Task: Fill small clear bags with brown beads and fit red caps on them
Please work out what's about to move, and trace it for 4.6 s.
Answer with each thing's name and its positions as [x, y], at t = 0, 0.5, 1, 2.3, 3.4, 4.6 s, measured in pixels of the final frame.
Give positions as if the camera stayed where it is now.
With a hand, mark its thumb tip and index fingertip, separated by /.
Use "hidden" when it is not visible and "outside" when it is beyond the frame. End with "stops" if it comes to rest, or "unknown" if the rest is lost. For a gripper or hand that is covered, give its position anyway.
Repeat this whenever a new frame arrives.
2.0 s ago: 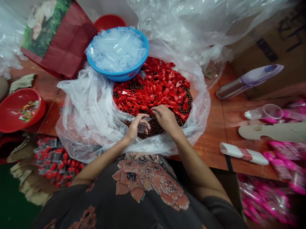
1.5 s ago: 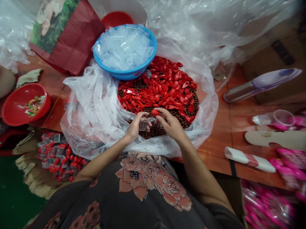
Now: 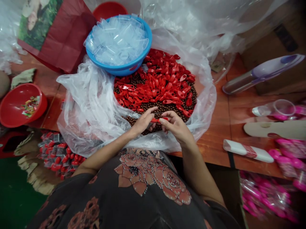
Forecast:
small clear plastic container: [151, 125] [150, 126] [149, 127] hidden [70, 106] [70, 106]
red plastic cap: [159, 120] [150, 118] [150, 120] hidden [70, 100] [70, 100]
left hand: [156, 113]/[158, 107] [147, 106]/[157, 108] [149, 113]/[155, 113] [56, 97]/[57, 97] [124, 56]/[123, 49] [144, 121]/[146, 116]
right hand: [159, 118]/[161, 116] [145, 130]/[149, 111] [144, 131]/[149, 118] [137, 121]/[133, 112] [170, 109]/[165, 107] [175, 100]/[180, 88]

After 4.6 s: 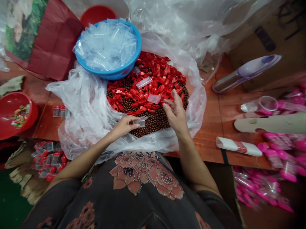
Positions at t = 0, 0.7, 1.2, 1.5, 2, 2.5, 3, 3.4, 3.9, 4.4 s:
small clear plastic container: [140, 122] [154, 123] [160, 120] [159, 119] [155, 123] [154, 124] [146, 130] [146, 133] [85, 110] hidden
red plastic cap: hidden hidden [179, 114] [178, 113] [158, 116] [156, 118] [147, 123] [146, 125] [88, 105] hidden
left hand: [139, 126]/[141, 120] [155, 125]/[156, 124] [161, 123]/[159, 120] [159, 123]/[157, 120] [155, 127]/[156, 120] [155, 126]/[155, 119] [147, 117]/[152, 122] [146, 119]/[152, 124] [82, 102]/[86, 101] [67, 85]/[66, 82]
right hand: [167, 104]/[171, 91] [176, 126]/[171, 126] [179, 116]/[178, 113] [178, 115]/[177, 113] [161, 120]/[159, 116] [151, 129]/[154, 114] [146, 136]/[150, 120] [144, 136]/[145, 121] [146, 124]/[145, 112] [155, 111]/[155, 110]

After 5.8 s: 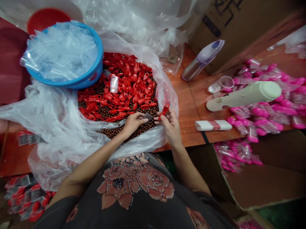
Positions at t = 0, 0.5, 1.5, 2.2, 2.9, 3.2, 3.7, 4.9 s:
small clear plastic container: [147, 118] [145, 120] [145, 119] [144, 120] [140, 125] [131, 132] [131, 132] [33, 141]
red plastic cap: [165, 111] [161, 110] [158, 113] [147, 115] [140, 120] [132, 125] [129, 124] hidden
left hand: [149, 120]/[146, 117] [145, 122]/[145, 119] [144, 120]/[144, 118] [142, 122]/[144, 117] [136, 126]/[138, 121] [129, 120]/[137, 119] [123, 118]/[136, 120] [14, 129]/[18, 132]
right hand: [161, 115]/[164, 104] [161, 115]/[159, 107] [161, 116]/[158, 110] [151, 120]/[147, 112] [136, 132]/[139, 117] [133, 132]/[133, 119] [126, 138]/[125, 119] [133, 118]/[129, 115]

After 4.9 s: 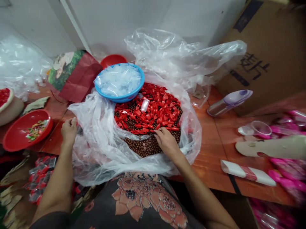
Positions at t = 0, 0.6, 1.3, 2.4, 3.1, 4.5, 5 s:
small clear plastic container: [145, 105] [149, 105] [147, 145] [166, 138] [152, 136] [157, 141] [156, 142]
red plastic cap: hidden hidden hidden hidden [169, 128] [167, 136] [160, 136]
small clear plastic container: hidden hidden [178, 126] [184, 123] [152, 124] stops
left hand: [75, 118]/[75, 120] [151, 109]/[149, 104] [148, 145]/[150, 144] [169, 139]/[167, 137] [153, 140]/[152, 133] [156, 146]/[158, 138] [156, 146]/[158, 138]
right hand: [156, 135]/[153, 131] [165, 125]/[163, 118] [182, 127]/[182, 124] [187, 127]/[189, 122] [168, 129]/[167, 126] [165, 139]/[165, 130] [164, 140]/[162, 132]

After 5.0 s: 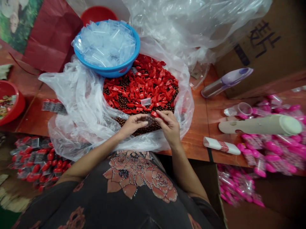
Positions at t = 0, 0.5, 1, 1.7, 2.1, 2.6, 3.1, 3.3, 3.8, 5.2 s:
small clear plastic container: [149, 120] [146, 125] [148, 126] [144, 128] [143, 128] [127, 122] hidden hidden hidden hidden
red plastic cap: [154, 114] [146, 118] [148, 119] [145, 120] [144, 120] [128, 114] hidden hidden hidden hidden
small clear plastic container: [146, 102] [146, 102] [146, 102] [146, 102] [146, 102] [146, 102] [146, 102] [146, 102] [146, 121] [160, 117]
left hand: [149, 124]/[151, 116] [149, 122]/[152, 116] [151, 124]/[152, 116] [141, 115]/[149, 116] [143, 114]/[149, 115] [122, 108]/[129, 109] unknown
right hand: [157, 118]/[156, 110] [149, 125]/[147, 116] [149, 125]/[150, 115] [140, 131]/[143, 115] [138, 131]/[142, 115] [133, 131]/[135, 113] [165, 105]/[161, 105] [164, 107]/[163, 105] [170, 108]/[168, 104] [173, 115]/[172, 109]

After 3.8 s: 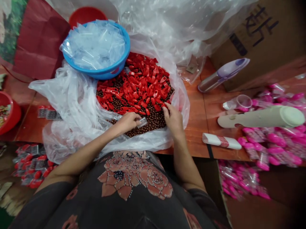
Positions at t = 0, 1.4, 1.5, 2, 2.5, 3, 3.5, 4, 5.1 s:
small clear plastic container: [142, 122] [156, 117] [153, 118] [146, 121] [147, 118] [142, 123] [139, 125] [140, 126] [49, 114]
red plastic cap: [165, 106] [164, 111] [159, 112] [150, 115] [148, 112] [143, 115] [140, 117] [139, 117] [45, 104]
left hand: [141, 120]/[143, 120] [155, 119]/[157, 115] [152, 120]/[155, 115] [148, 122]/[150, 118] [146, 119]/[147, 115] [135, 104]/[148, 110] [139, 113]/[147, 108] [135, 109]/[141, 108] [38, 98]/[41, 97]
right hand: [164, 107]/[163, 103] [167, 114]/[167, 108] [162, 115]/[161, 109] [154, 117]/[152, 113] [142, 122]/[146, 110] [138, 126]/[140, 113] [136, 129]/[141, 111] [135, 129]/[139, 112] [143, 120]/[141, 111]

